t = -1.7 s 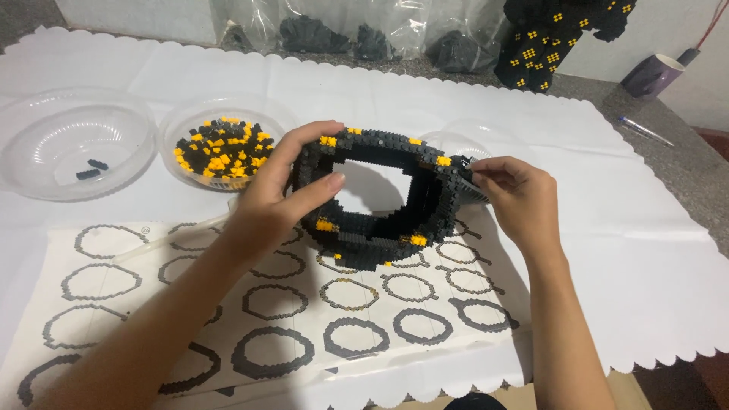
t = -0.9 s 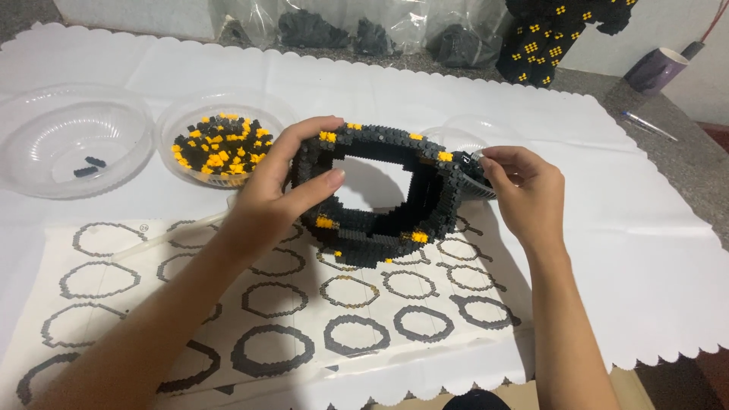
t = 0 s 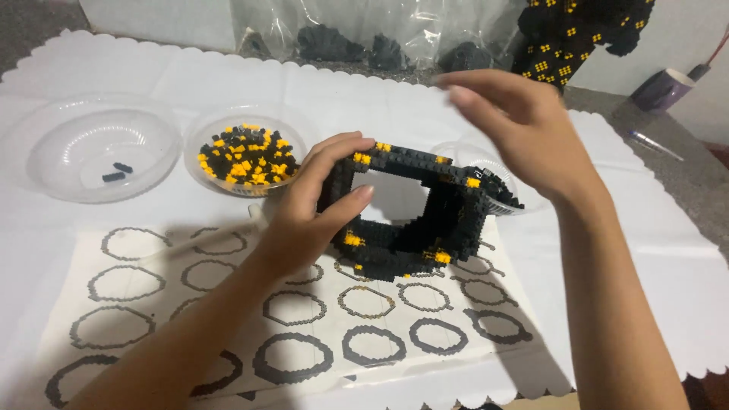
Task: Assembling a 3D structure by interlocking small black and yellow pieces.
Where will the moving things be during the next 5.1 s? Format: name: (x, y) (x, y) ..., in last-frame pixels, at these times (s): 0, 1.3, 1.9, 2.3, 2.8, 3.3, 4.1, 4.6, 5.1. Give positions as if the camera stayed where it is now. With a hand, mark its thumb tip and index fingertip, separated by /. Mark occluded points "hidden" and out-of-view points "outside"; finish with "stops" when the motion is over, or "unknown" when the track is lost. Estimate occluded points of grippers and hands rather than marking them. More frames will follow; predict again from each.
hollow black and yellow brick structure: (403, 212) (401, 211) (406, 216) (394, 204) (392, 201) (397, 198) (397, 207) (384, 199) (383, 199)
small black brick: (113, 177) hidden hidden hidden (473, 235) (492, 234) (512, 233) (503, 224) (486, 220)
left hand: (363, 191)/(369, 147) (104, 170)/(136, 175) (375, 166)/(385, 154) (451, 250)/(464, 228) (456, 232)/(467, 220) (462, 239)/(477, 227) (450, 273)/(432, 252) (445, 254)/(430, 230) (445, 253)/(429, 229)
right hand: (451, 92)/(435, 83) (467, 157)/(432, 162) (465, 160)/(428, 155) (468, 162)/(454, 157) (475, 247)/(493, 221) (472, 240)/(465, 232) (523, 239)/(519, 231) (514, 225)/(502, 230) (498, 226)/(485, 214)

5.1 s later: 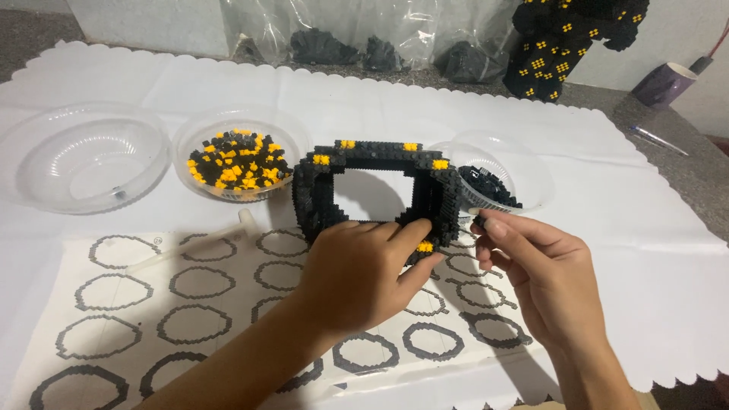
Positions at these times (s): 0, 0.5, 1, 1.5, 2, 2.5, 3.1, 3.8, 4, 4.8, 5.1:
right hand: (493, 227)/(480, 215) (485, 226)/(482, 215) (481, 231)/(481, 220) (488, 228)/(472, 216) (484, 224)/(472, 214) (487, 228)/(478, 219) (486, 225)/(476, 218) (484, 223)/(483, 214) (482, 226)/(485, 216) (470, 216)/(451, 145) (466, 216)/(441, 154)

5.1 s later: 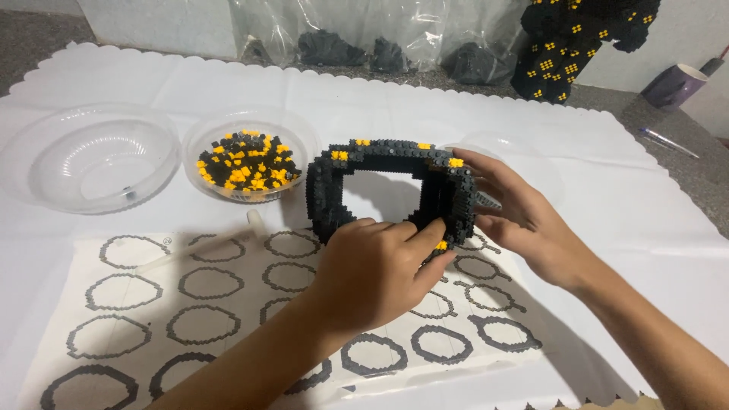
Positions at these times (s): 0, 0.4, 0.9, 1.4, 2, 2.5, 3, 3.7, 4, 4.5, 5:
small black brick: (128, 189) (128, 189) (128, 189) (128, 189) (128, 189) (128, 189) (128, 189) (130, 143) (131, 124) (132, 95) (312, 117)
left hand: (449, 253)/(438, 228) (449, 257)/(438, 231) (446, 253)/(428, 227) (451, 257)/(412, 252) (459, 268)/(398, 265) (199, 57)/(235, 99) (314, 158)/(322, 172) (146, 194)/(137, 180) (134, 192)/(146, 175) (130, 78)/(133, 55) (321, 138)/(330, 102)
right hand: (476, 218)/(450, 156) (477, 222)/(450, 159) (472, 141)/(411, 134) (464, 153)/(419, 137) (463, 154)/(415, 146) (463, 161)/(418, 149) (465, 160)/(420, 150) (469, 158)/(422, 152) (469, 158)/(427, 152) (469, 155)/(419, 150) (467, 153)/(416, 145)

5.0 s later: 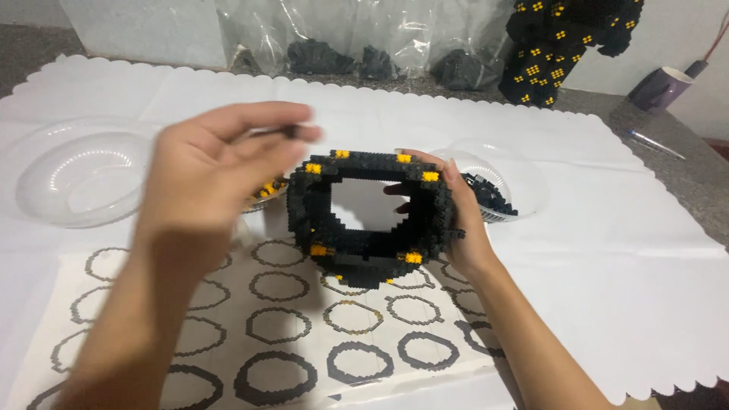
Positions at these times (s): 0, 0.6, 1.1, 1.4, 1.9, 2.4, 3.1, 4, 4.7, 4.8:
hollow black and yellow brick structure: (369, 218) (368, 210) (391, 209) stops
small black brick: (289, 132) (463, 211) (475, 228) (473, 238) (475, 243) (468, 240) (469, 235) (472, 239) stops
left hand: (300, 151)/(309, 115) (443, 209)/(465, 200) (459, 229)/(465, 221) (460, 233)/(465, 231) (468, 241)/(477, 240) (464, 250)/(470, 226) (461, 233)/(465, 229) (463, 239)/(469, 232) (464, 237)/(465, 232) (465, 236)/(463, 230)
right hand: (448, 161)/(400, 154) (458, 163)/(411, 161) (477, 203)/(478, 203) (483, 242)/(485, 233) (477, 240)/(481, 229) (481, 245)/(474, 236) (484, 247)/(478, 240) (481, 250)/(479, 242) (487, 256)/(480, 240) (494, 254)/(481, 240)

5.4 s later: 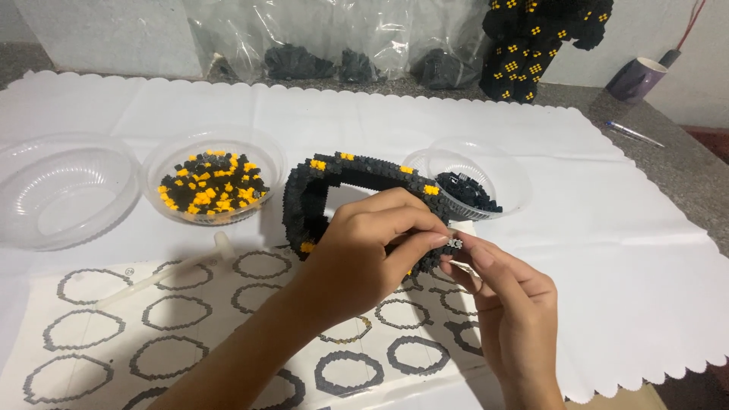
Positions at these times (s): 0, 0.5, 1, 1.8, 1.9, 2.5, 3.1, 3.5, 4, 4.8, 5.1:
hollow black and yellow brick structure: (364, 212) (365, 211) (365, 210) (366, 211) (366, 211) (366, 210) (366, 214) (365, 217) (366, 219) (377, 223) (387, 235)
small black brick: (453, 243) (453, 242) (455, 242) (453, 239) (453, 239) (451, 242) (451, 241) (453, 257) (450, 261) (437, 291) (444, 298)
left hand: (441, 234)/(443, 232) (442, 235)/(445, 232) (443, 233)/(445, 232) (443, 234)/(446, 231) (443, 234)/(446, 231) (441, 232)/(446, 231) (442, 234)/(448, 238) (450, 258)/(452, 247) (445, 256)/(446, 259) (434, 282)/(437, 278) (435, 289)/(439, 293)
right hand: (479, 254)/(458, 236) (477, 255)/(458, 236) (476, 252)/(458, 237) (467, 244)/(458, 237) (467, 245)/(458, 237) (464, 248)/(459, 239) (468, 250)/(462, 240) (464, 262)/(461, 249) (435, 281)/(458, 246) (417, 154)/(384, 151) (378, 191)/(375, 150)

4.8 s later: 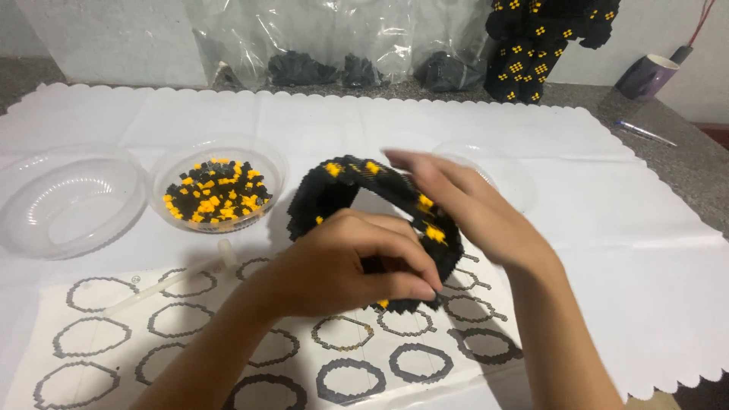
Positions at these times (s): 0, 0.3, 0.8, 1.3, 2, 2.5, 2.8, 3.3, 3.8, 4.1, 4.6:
hollow black and yellow brick structure: (376, 231) (386, 242) (466, 166) (458, 158) (451, 154) (465, 153) (461, 157) (466, 156) stops
small black brick: (435, 301) (443, 307) (407, 192) (384, 188) (361, 169) (377, 174) (372, 183) (369, 176) stops
left hand: (432, 291)/(435, 287) (434, 298)/(438, 301) (392, 199)/(398, 185) (373, 205)/(379, 191) (344, 175)/(353, 151) (368, 190)/(368, 174) (368, 196)/(350, 194) (362, 188)/(334, 215) (361, 191)/(335, 216) (359, 190)/(331, 214) (359, 190)/(329, 219)
right hand: (415, 162)/(384, 158) (376, 199)/(375, 156) (544, 196)/(504, 170) (516, 215)/(485, 171) (524, 209)/(476, 165) (543, 212)/(500, 159) (541, 217)/(494, 159) (543, 220)/(501, 159) (542, 224)/(497, 161) (542, 227)/(506, 159) (543, 227)/(507, 161)

